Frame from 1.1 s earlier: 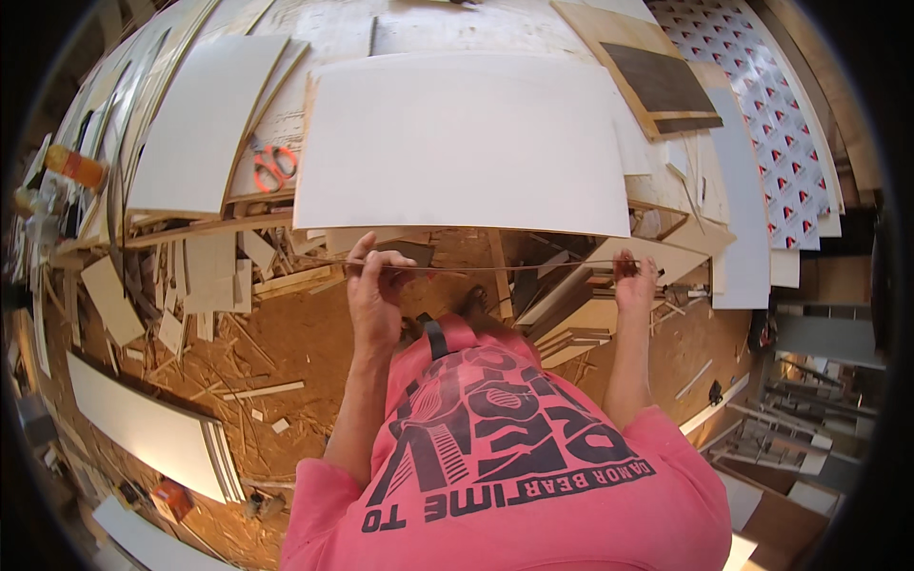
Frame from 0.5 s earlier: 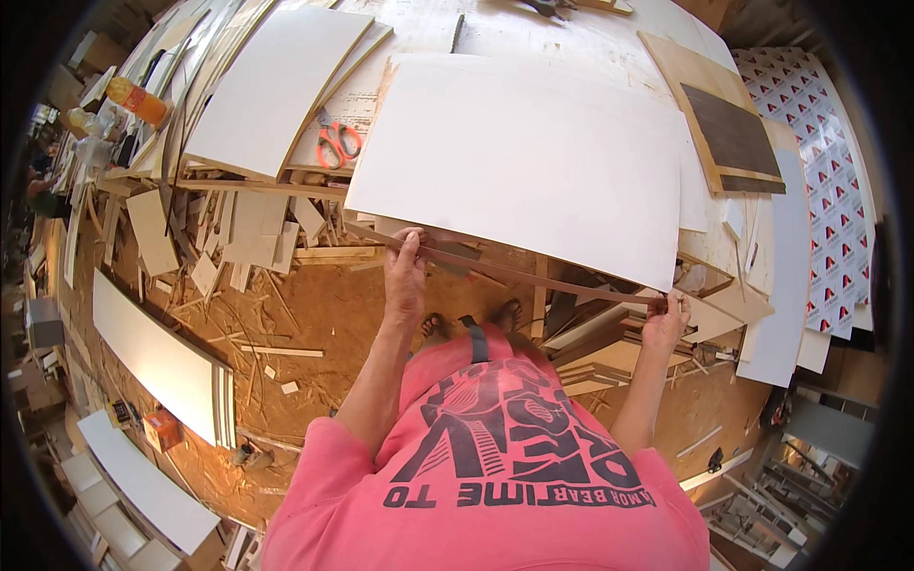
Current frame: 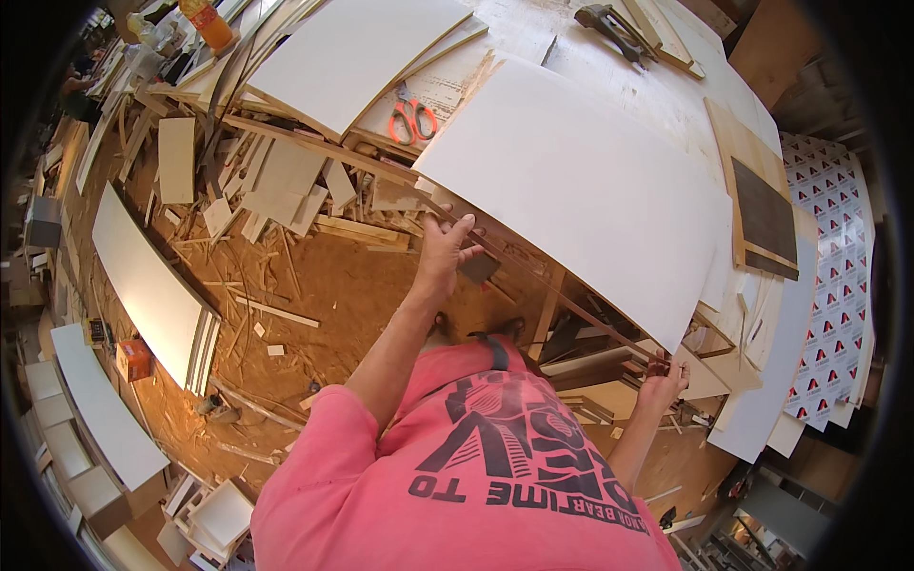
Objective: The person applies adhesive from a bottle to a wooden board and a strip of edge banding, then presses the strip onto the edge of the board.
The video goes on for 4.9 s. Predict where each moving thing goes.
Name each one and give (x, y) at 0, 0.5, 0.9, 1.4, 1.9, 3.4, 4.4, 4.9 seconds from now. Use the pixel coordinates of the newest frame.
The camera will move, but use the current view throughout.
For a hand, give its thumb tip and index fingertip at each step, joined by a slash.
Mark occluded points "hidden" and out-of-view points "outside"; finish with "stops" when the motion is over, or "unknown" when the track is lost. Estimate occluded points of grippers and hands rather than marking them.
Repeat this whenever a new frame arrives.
brown edge banding strip: (561, 297) (555, 278) (566, 281) (560, 298) (572, 305) (559, 294) (567, 277) (564, 276)
left hand: (467, 216)/(450, 205) (466, 204)/(442, 184) (457, 205)/(424, 179) (468, 253)/(435, 227) (452, 259)/(456, 252) (447, 223)/(418, 208) (456, 218)/(427, 206) (456, 214)/(427, 206)
right hand: (675, 357)/(685, 358) (674, 353)/(682, 357) (678, 351)/(687, 356) (689, 344)/(699, 345) (693, 339)/(700, 342) (685, 364)/(695, 366) (695, 352)/(702, 353) (697, 351)/(705, 351)

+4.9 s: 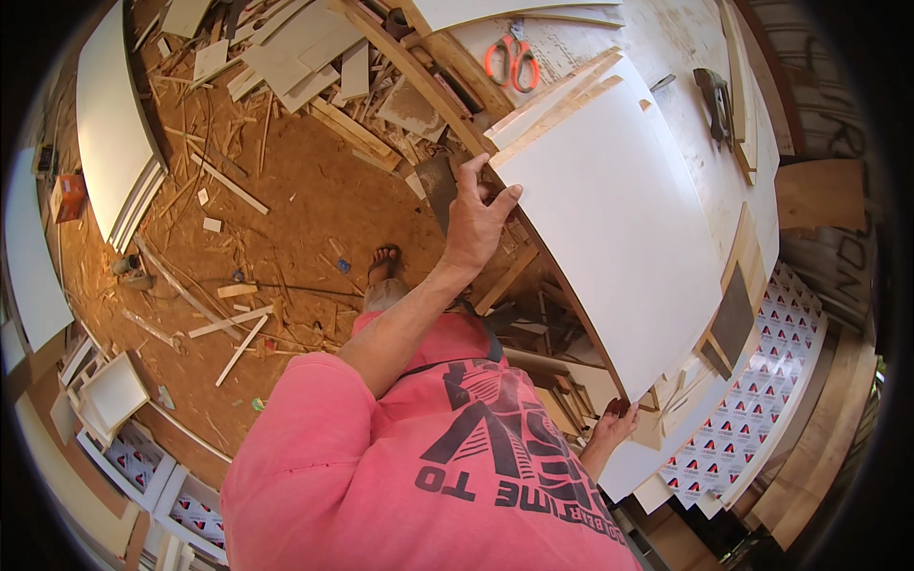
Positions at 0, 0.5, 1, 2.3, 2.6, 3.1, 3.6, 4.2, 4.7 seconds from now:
brown edge banding strip: (567, 291) (566, 289) (568, 286) (569, 289) (568, 290) (568, 287) (561, 292) (568, 311) (569, 312)
left hand: (518, 189)/(485, 160) (516, 187)/(487, 161) (499, 176)/(480, 154) (502, 180)/(487, 164) (502, 179)/(486, 164) (503, 180)/(483, 162) (489, 172)/(474, 159) (467, 156)/(458, 147) (461, 150)/(453, 143)
right hand: (634, 404)/(638, 405) (631, 403)/(633, 404) (635, 402)/(637, 402) (636, 403)/(636, 401) (633, 404)/(633, 403) (635, 403)/(636, 404) (626, 401)/(631, 407) (617, 399)/(618, 405) (619, 399)/(620, 404)

